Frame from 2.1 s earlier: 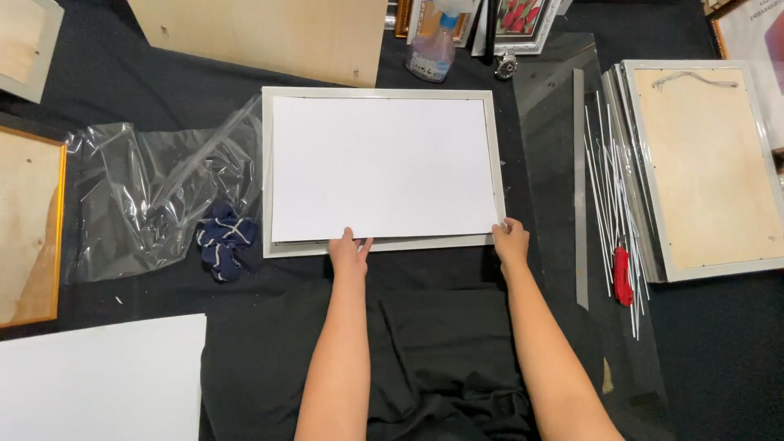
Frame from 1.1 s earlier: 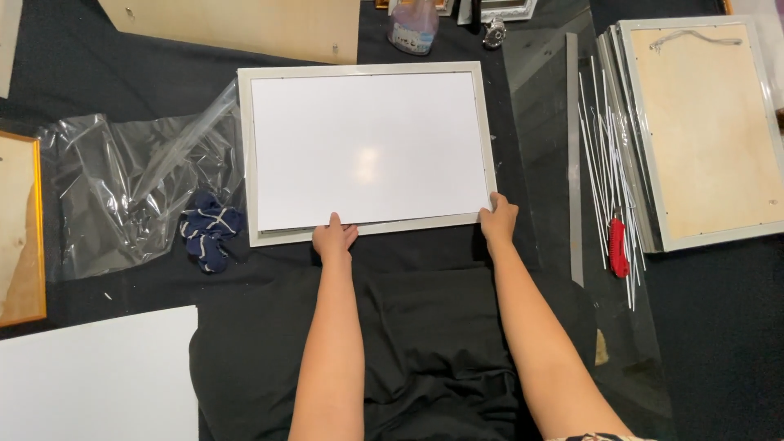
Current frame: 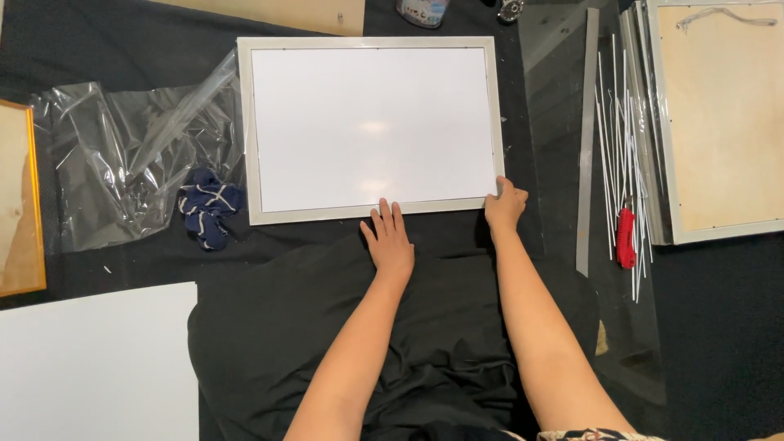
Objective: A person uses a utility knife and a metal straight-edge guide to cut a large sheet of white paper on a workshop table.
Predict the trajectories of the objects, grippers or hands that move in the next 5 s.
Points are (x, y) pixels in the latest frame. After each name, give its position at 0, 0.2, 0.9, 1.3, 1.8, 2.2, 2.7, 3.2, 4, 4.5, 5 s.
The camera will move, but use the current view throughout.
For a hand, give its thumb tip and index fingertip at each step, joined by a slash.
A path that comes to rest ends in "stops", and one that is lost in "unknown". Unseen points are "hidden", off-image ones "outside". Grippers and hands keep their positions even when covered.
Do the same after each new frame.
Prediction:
large white paper sheet: (372, 126) (375, 126) (375, 127) (373, 123) (365, 160) (356, 165) (336, 123) (313, 192) (308, 215) (386, 152) (480, 182)
left hand: (409, 246)/(394, 206) (404, 243)/(380, 206) (378, 204)/(349, 212) (380, 186)/(363, 190) (393, 201)/(378, 185) (382, 200)/(370, 184) (296, 197)/(318, 188) (304, 187)/(325, 172) (335, 186)/(352, 176) (418, 220)/(416, 215) (394, 182)/(388, 158)
right hand: (490, 198)/(499, 181) (491, 199)/(501, 182) (488, 197)/(500, 188) (501, 189)/(509, 179) (430, 112)/(433, 109) (398, 69)/(408, 65) (399, 50)/(395, 58) (339, 170)/(343, 184) (339, 189)/(343, 175) (402, 148)/(399, 148) (499, 201)/(469, 214)

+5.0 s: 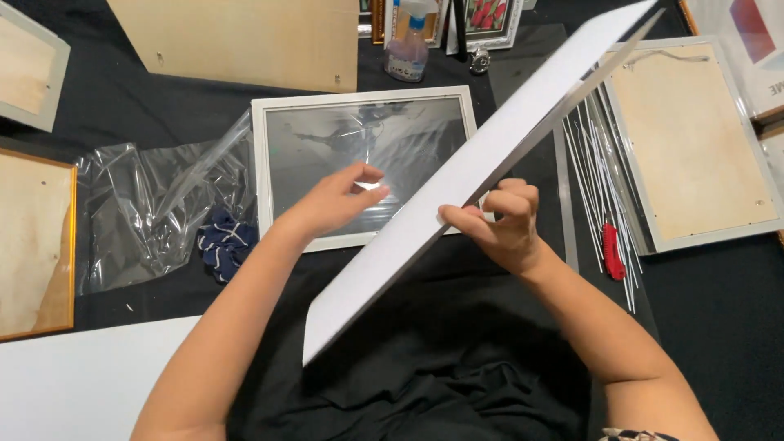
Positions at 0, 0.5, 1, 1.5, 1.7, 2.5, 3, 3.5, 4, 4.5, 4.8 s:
large white paper sheet: (456, 184) (430, 236) (427, 251) (435, 251) (454, 229) (533, 157) (520, 166) (516, 160) stops
left hand: (385, 193)/(380, 176) (430, 216)/(418, 194) (436, 242)/(383, 208) (437, 261)/(389, 212) (461, 243)/(408, 197) (539, 164)/(498, 133) (540, 182)/(546, 155) (540, 192)/(539, 149) stops
right hand: (473, 199)/(449, 212) (483, 239)/(460, 225) (461, 250)/(467, 236) (473, 243)/(478, 229) (491, 224)/(494, 211) (557, 161)/(559, 155) (553, 174)/(558, 163) (548, 205)/(547, 191) stops

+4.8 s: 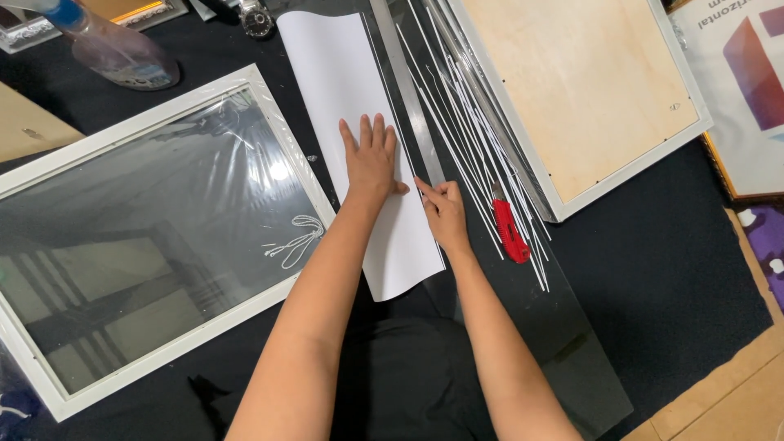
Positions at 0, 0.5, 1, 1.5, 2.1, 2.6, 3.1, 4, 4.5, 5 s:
long metal ruler: (408, 92) (408, 92) (410, 94) (396, 121) (394, 141) (398, 150) stops
left hand: (405, 190)/(392, 131) (407, 191)/(392, 131) (395, 164)/(392, 129) (385, 147)/(389, 136) (400, 164)/(390, 125) (411, 190)/(393, 123) (411, 191)/(389, 123) (416, 187)/(392, 123) stops
right hand: (427, 199)/(416, 177) (445, 216)/(466, 207) (445, 216)/(462, 195) (418, 226)/(429, 205) (418, 224)/(424, 213) (418, 179)/(412, 164) stops

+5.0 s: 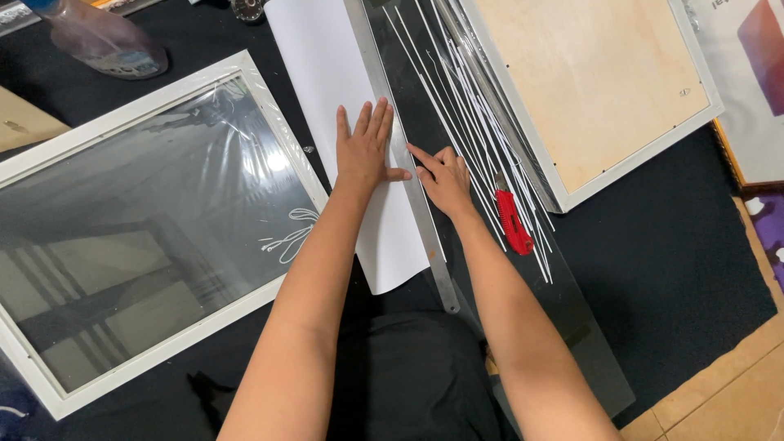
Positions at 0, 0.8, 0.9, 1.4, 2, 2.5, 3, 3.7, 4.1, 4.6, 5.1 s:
right hand: (420, 168)/(410, 148) (420, 168)/(409, 148) (420, 168)/(409, 147) (419, 168)/(408, 148) (420, 168)/(408, 145) (420, 167)/(407, 145) (419, 164)/(405, 145) (403, 140)/(395, 124) stops

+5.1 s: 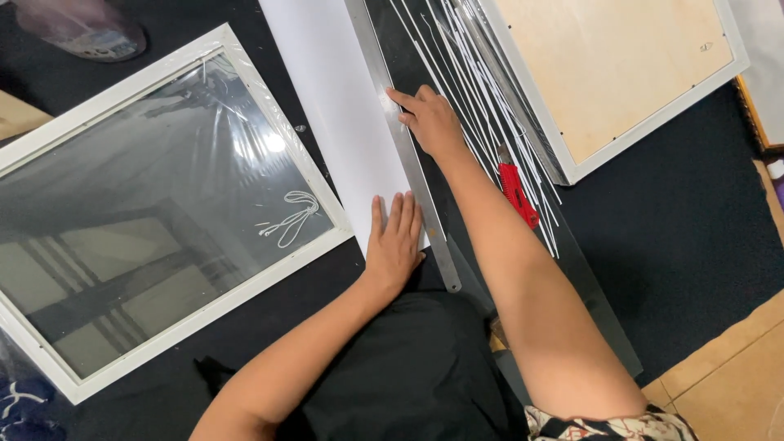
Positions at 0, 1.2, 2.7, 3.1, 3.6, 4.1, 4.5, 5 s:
left hand: (422, 258)/(419, 206) (411, 251)/(432, 236) (413, 250)/(431, 234) (412, 250)/(432, 234) (424, 256)/(428, 237) (383, 139)/(370, 70) (388, 137)/(370, 67) (389, 141)/(376, 68)
right hand: (402, 114)/(389, 93) (404, 113)/(390, 89) (402, 113)/(388, 89) (403, 113)/(389, 90) (401, 113)/(388, 93) (404, 115)/(392, 95) (399, 113)/(388, 92) (424, 241)/(430, 218)

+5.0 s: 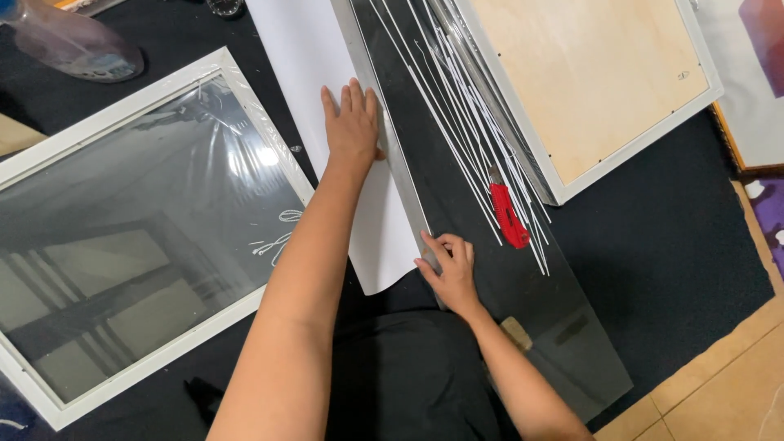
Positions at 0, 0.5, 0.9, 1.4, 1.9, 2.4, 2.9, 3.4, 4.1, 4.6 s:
right hand: (417, 259)/(422, 236) (421, 257)/(421, 237) (423, 256)/(429, 233) (424, 257)/(429, 233) (425, 257)/(428, 233) (425, 257)/(428, 233) (424, 257)/(428, 233) (424, 257)/(428, 233) (425, 257)/(429, 232) (422, 273)/(439, 251)

